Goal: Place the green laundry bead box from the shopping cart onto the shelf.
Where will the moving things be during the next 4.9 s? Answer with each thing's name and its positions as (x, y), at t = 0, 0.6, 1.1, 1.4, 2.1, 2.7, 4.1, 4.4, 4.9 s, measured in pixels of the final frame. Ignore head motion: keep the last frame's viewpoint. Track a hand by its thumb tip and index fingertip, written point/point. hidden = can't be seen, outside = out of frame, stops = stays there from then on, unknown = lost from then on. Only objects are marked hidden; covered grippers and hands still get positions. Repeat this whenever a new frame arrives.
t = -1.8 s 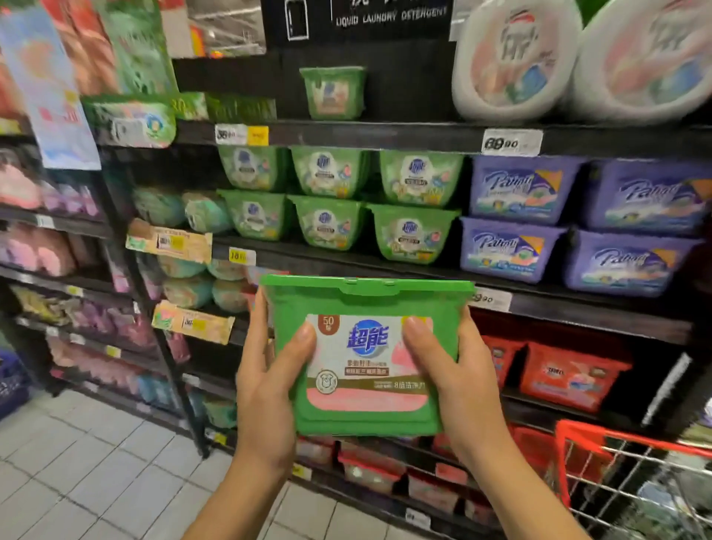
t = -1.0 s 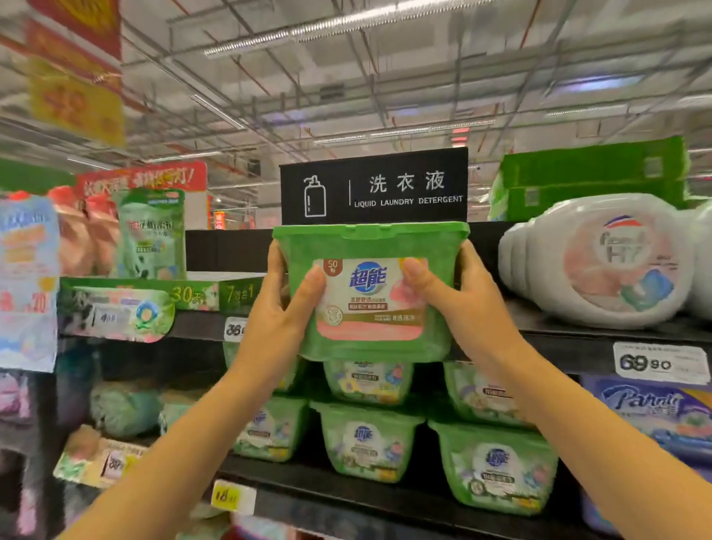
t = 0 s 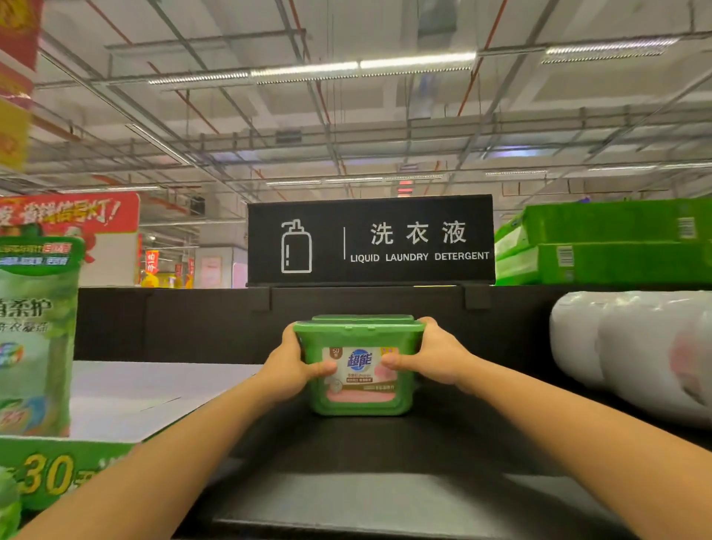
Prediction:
left hand: (335, 364)/(308, 326) (335, 353)/(309, 323) (334, 357)/(316, 342) (314, 372)/(314, 361) outside unknown
right hand: (380, 358)/(405, 328) (377, 353)/(405, 321) (380, 357)/(408, 333) (419, 362)/(422, 357) unknown

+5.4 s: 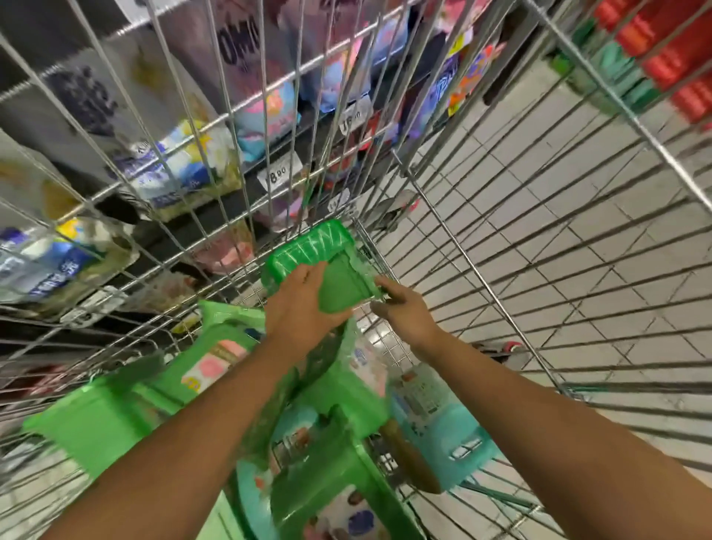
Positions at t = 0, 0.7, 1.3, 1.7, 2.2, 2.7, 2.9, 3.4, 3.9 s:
green laundry bead box: (339, 289) (283, 290) hidden hidden hidden hidden hidden hidden hidden
left hand: (358, 307)/(325, 258) (186, 324)/(197, 288) unknown
right hand: (371, 309)/(367, 280) (287, 286)/(313, 247) unknown

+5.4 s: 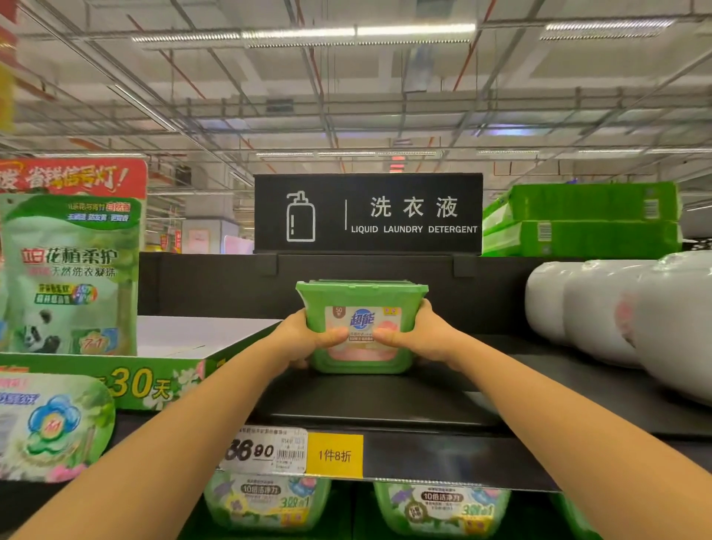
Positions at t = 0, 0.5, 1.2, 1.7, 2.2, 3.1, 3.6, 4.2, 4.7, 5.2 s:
left hand: (348, 328)/(333, 319) (349, 326)/(334, 316) (317, 332)/(325, 325) outside unknown
right hand: (372, 334)/(403, 303) (370, 333)/(402, 306) (441, 336)/(437, 336) outside unknown

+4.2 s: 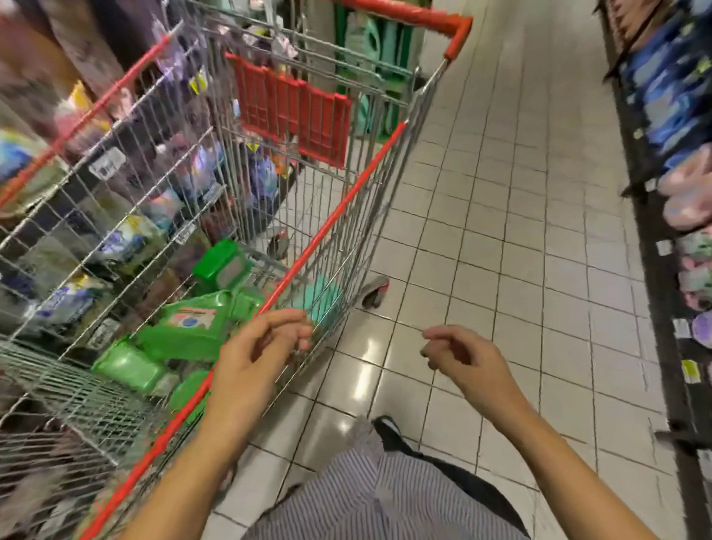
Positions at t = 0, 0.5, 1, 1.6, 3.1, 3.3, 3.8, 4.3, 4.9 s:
green laundry bead box: (189, 325) (189, 325) (189, 325) (199, 336) (156, 257) (151, 248) (121, 290) (24, 517) outside
left hand: (290, 329)/(304, 317) (147, 241)/(152, 226) (153, 309)/(158, 308) (200, 331)/(195, 339) (105, 219)/(75, 200) (17, 230)/outside (36, 268)/(14, 298) outside unknown
right hand: (429, 348)/(422, 338) (254, 115)/(243, 105) (214, 230)/(217, 233) (191, 315)/(188, 305) (147, 210)/(132, 211) (133, 193)/(122, 202) (82, 223)/(95, 248) outside unknown

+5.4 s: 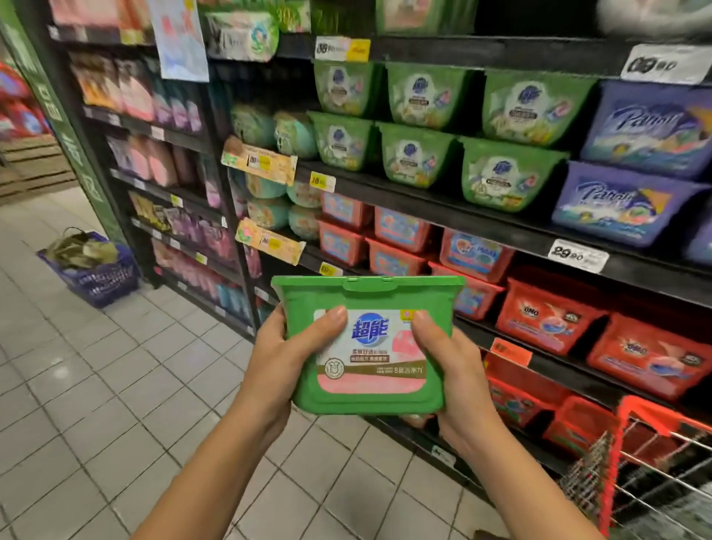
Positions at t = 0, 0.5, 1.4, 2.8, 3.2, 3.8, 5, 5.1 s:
green laundry bead box: (368, 345) (321, 161) outside outside outside outside hidden hidden
left hand: (340, 324)/(335, 307) (292, 127)/(304, 125) outside outside outside outside (312, 256)/(316, 254) (309, 281)/(314, 282)
right hand: (411, 323)/(395, 318) (345, 131)/(355, 140) outside (424, 15)/(442, 2) outside (399, 7)/outside (361, 313)/(356, 304) (350, 350)/(350, 343)

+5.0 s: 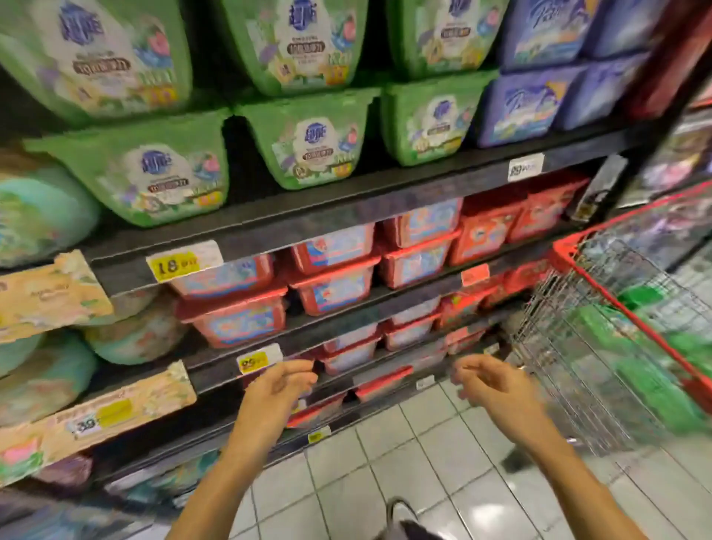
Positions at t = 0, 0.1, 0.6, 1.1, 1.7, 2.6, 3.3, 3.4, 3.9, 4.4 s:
left hand: (307, 380)/(317, 371) (332, 411)/(342, 404) (522, 485)/(537, 482) outside outside outside/(690, 358) outside/(697, 315) outside/(699, 299) outside outside
right hand: (459, 378)/(452, 376) (488, 425)/(478, 419) outside outside outside outside outside outside outside outside

